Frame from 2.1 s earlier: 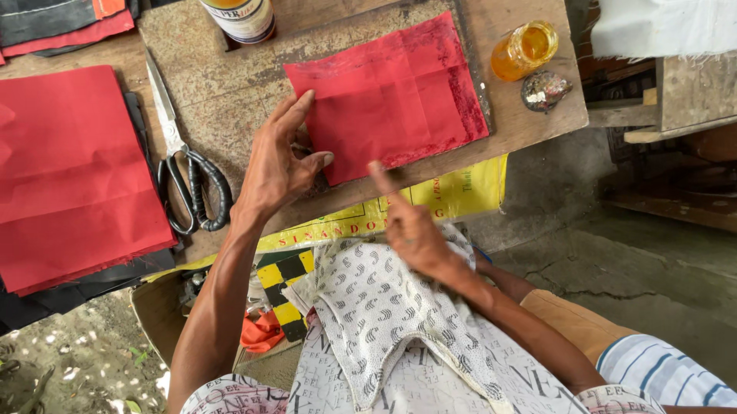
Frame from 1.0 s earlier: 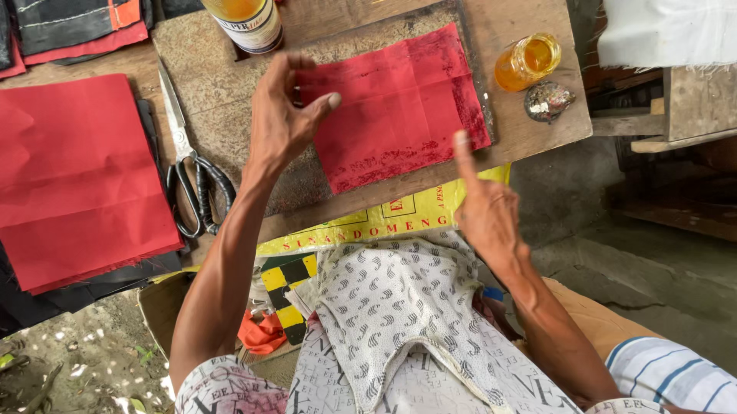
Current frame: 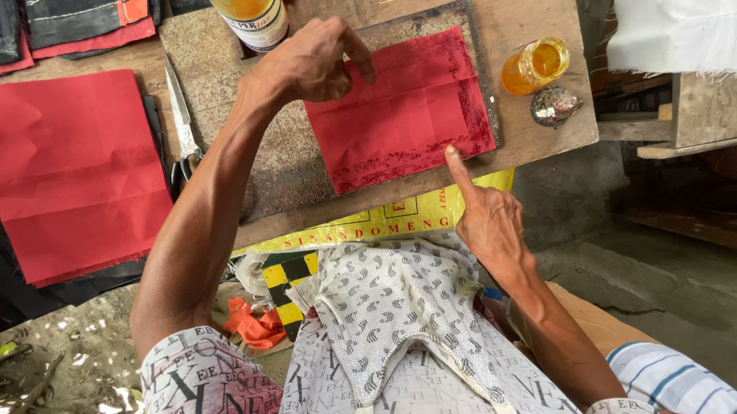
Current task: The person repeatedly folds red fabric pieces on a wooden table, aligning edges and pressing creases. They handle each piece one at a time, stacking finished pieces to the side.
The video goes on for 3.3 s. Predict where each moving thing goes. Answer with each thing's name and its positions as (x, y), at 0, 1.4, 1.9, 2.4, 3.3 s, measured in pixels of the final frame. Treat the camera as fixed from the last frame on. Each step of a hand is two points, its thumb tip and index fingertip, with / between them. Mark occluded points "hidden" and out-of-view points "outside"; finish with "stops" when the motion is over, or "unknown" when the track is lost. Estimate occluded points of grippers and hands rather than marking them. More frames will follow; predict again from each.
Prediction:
red fabric piece with glued edges: (401, 110) (399, 117) (430, 109) (492, 33) (401, 84)
left hand: (328, 77)/(366, 74) (380, 86)/(411, 81) (377, 108)/(437, 92) (475, 77)/outside (382, 137)/(359, 60)
right hand: (478, 207)/(459, 143) (522, 181)/(498, 147) (569, 108)/(541, 78) (576, 93)/(553, 56) (462, 211)/(467, 146)

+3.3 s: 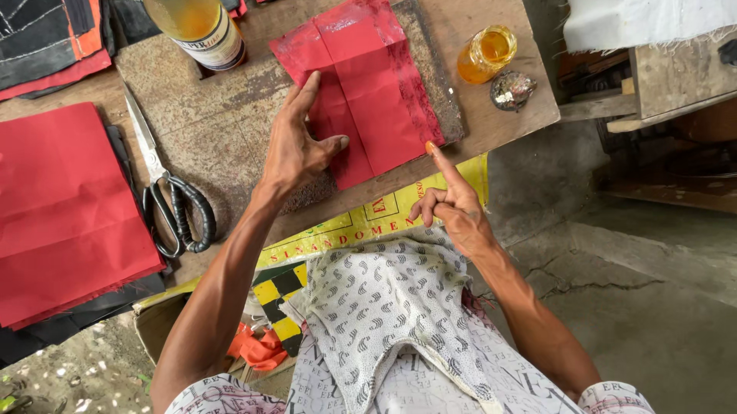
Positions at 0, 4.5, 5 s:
right hand: (434, 209)/(432, 145) outside outside

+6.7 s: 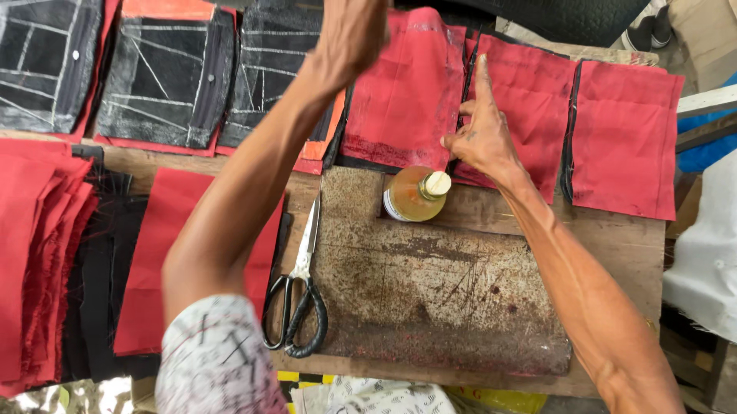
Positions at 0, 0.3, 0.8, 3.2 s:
red fabric piece with glued edges: (405, 92) (410, 86) (410, 82) (364, 141)
plain red fabric piece: (193, 262) (193, 262) (193, 262) (157, 334)
left hand: (374, 26)/(387, 15) (372, 120)/(379, 118) (378, 134)/(385, 123) (210, 295)/(220, 292)
right hand: (448, 138)/(492, 54) (452, 131)/(500, 48) (460, 70)/(508, 26) unknown

